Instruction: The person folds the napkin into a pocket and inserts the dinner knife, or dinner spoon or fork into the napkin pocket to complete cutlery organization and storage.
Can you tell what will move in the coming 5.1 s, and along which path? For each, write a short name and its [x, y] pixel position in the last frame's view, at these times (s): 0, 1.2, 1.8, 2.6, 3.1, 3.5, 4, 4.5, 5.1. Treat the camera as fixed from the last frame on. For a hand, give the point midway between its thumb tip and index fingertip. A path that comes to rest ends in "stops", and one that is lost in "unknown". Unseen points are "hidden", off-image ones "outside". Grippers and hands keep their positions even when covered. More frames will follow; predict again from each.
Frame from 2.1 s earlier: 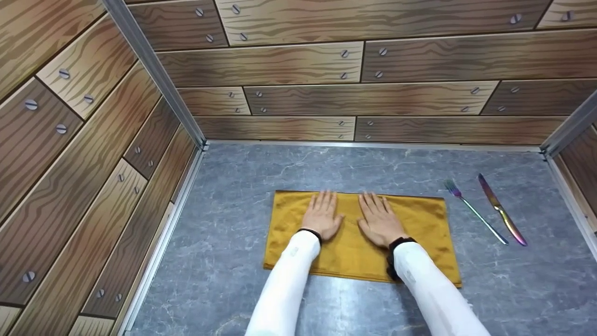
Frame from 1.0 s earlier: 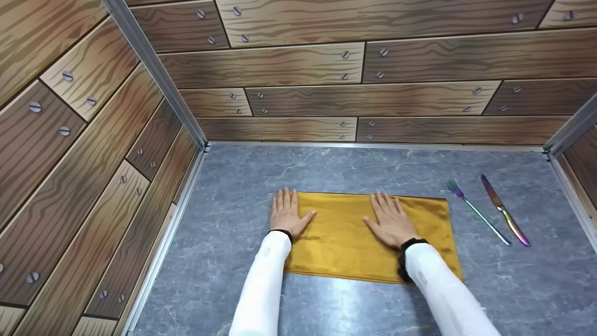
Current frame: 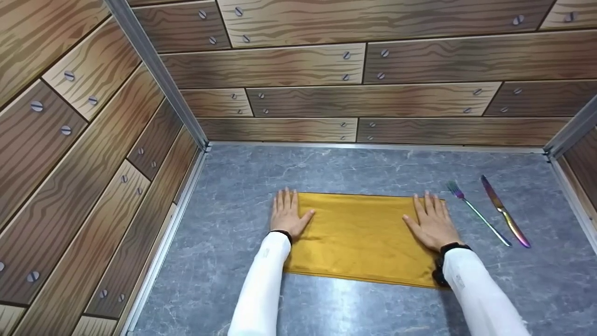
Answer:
right hand: [415, 209] [425, 245] [425, 245] [427, 240] [450, 204] [445, 207] stops

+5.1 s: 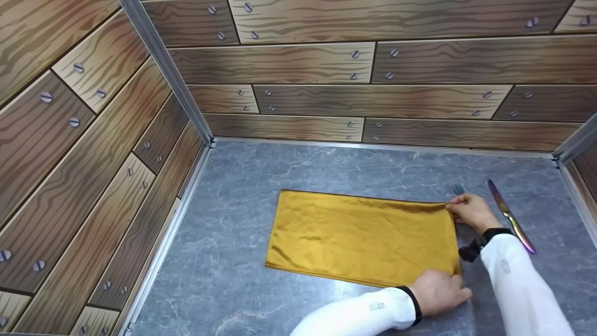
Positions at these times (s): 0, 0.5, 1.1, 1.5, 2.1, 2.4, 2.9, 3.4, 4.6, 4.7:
mustard yellow cloth napkin: [365, 239] [365, 239] [371, 242] [392, 247] [406, 249] [398, 250] [384, 250] [377, 251] stops
left hand: [465, 297] [453, 291] [465, 280] [479, 276] [456, 272] [421, 278] [374, 284] [345, 284] [335, 286] [335, 286]
right hand: [450, 209] [450, 207] [455, 200] [474, 192] [468, 182] [429, 181] [371, 191] [348, 202] [344, 207] [344, 207]

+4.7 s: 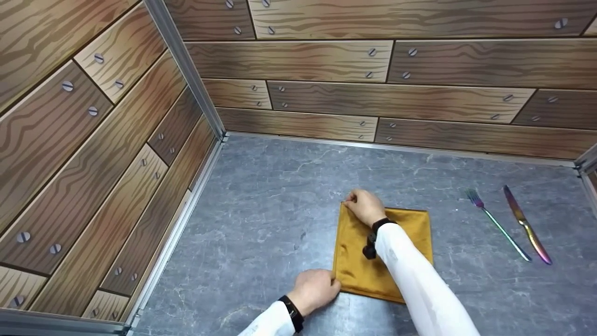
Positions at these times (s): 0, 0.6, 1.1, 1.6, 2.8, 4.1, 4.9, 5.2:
mustard yellow cloth napkin: [383, 252] [384, 252] [384, 252] [385, 253] [373, 244] stops
left hand: [341, 286] [353, 250] [353, 250] [353, 249] [359, 215] [358, 215] [358, 246] [358, 247]
right hand: [354, 207] [353, 206] [368, 209] [416, 200] [399, 221] unknown

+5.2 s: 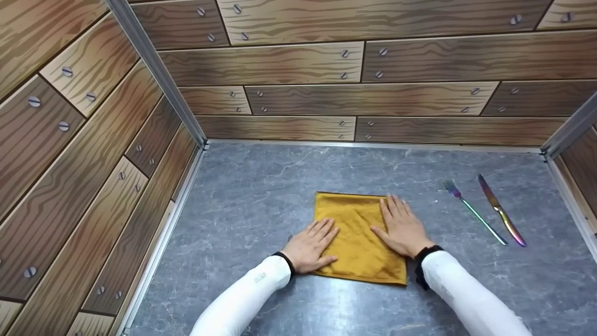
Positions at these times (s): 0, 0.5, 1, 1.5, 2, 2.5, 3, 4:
right hand: [382, 218] [382, 244] [382, 247] [382, 246] [388, 274] [392, 295] [392, 300] [409, 272]

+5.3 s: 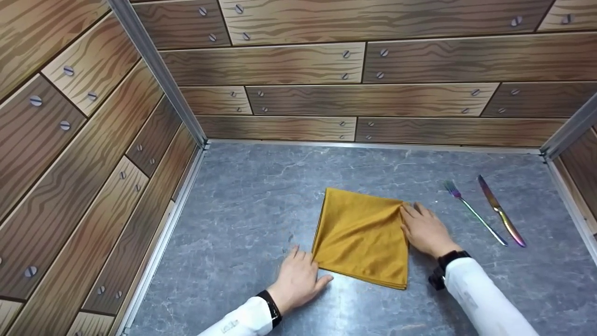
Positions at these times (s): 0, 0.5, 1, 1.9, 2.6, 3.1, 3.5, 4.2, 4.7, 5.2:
left hand: [329, 273] [329, 273] [330, 273] [331, 269] [385, 274] [393, 277] [393, 267] [374, 237] [359, 223] [341, 217]
right hand: [406, 219] [399, 211] [400, 212] [407, 223] [419, 258] [426, 272] [427, 271] [401, 285] [397, 285] [395, 284]

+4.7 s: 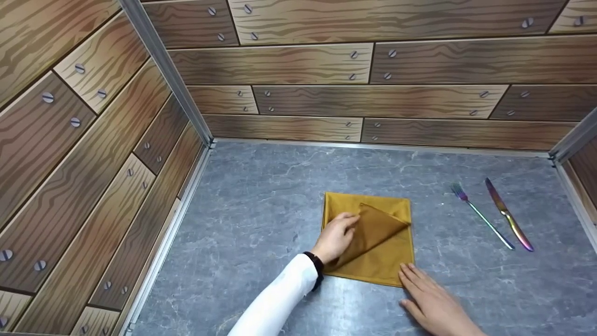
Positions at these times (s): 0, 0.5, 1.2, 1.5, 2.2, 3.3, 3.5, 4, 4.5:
left hand: [364, 224] [346, 217] [340, 216] [339, 217] [339, 218] [343, 222] stops

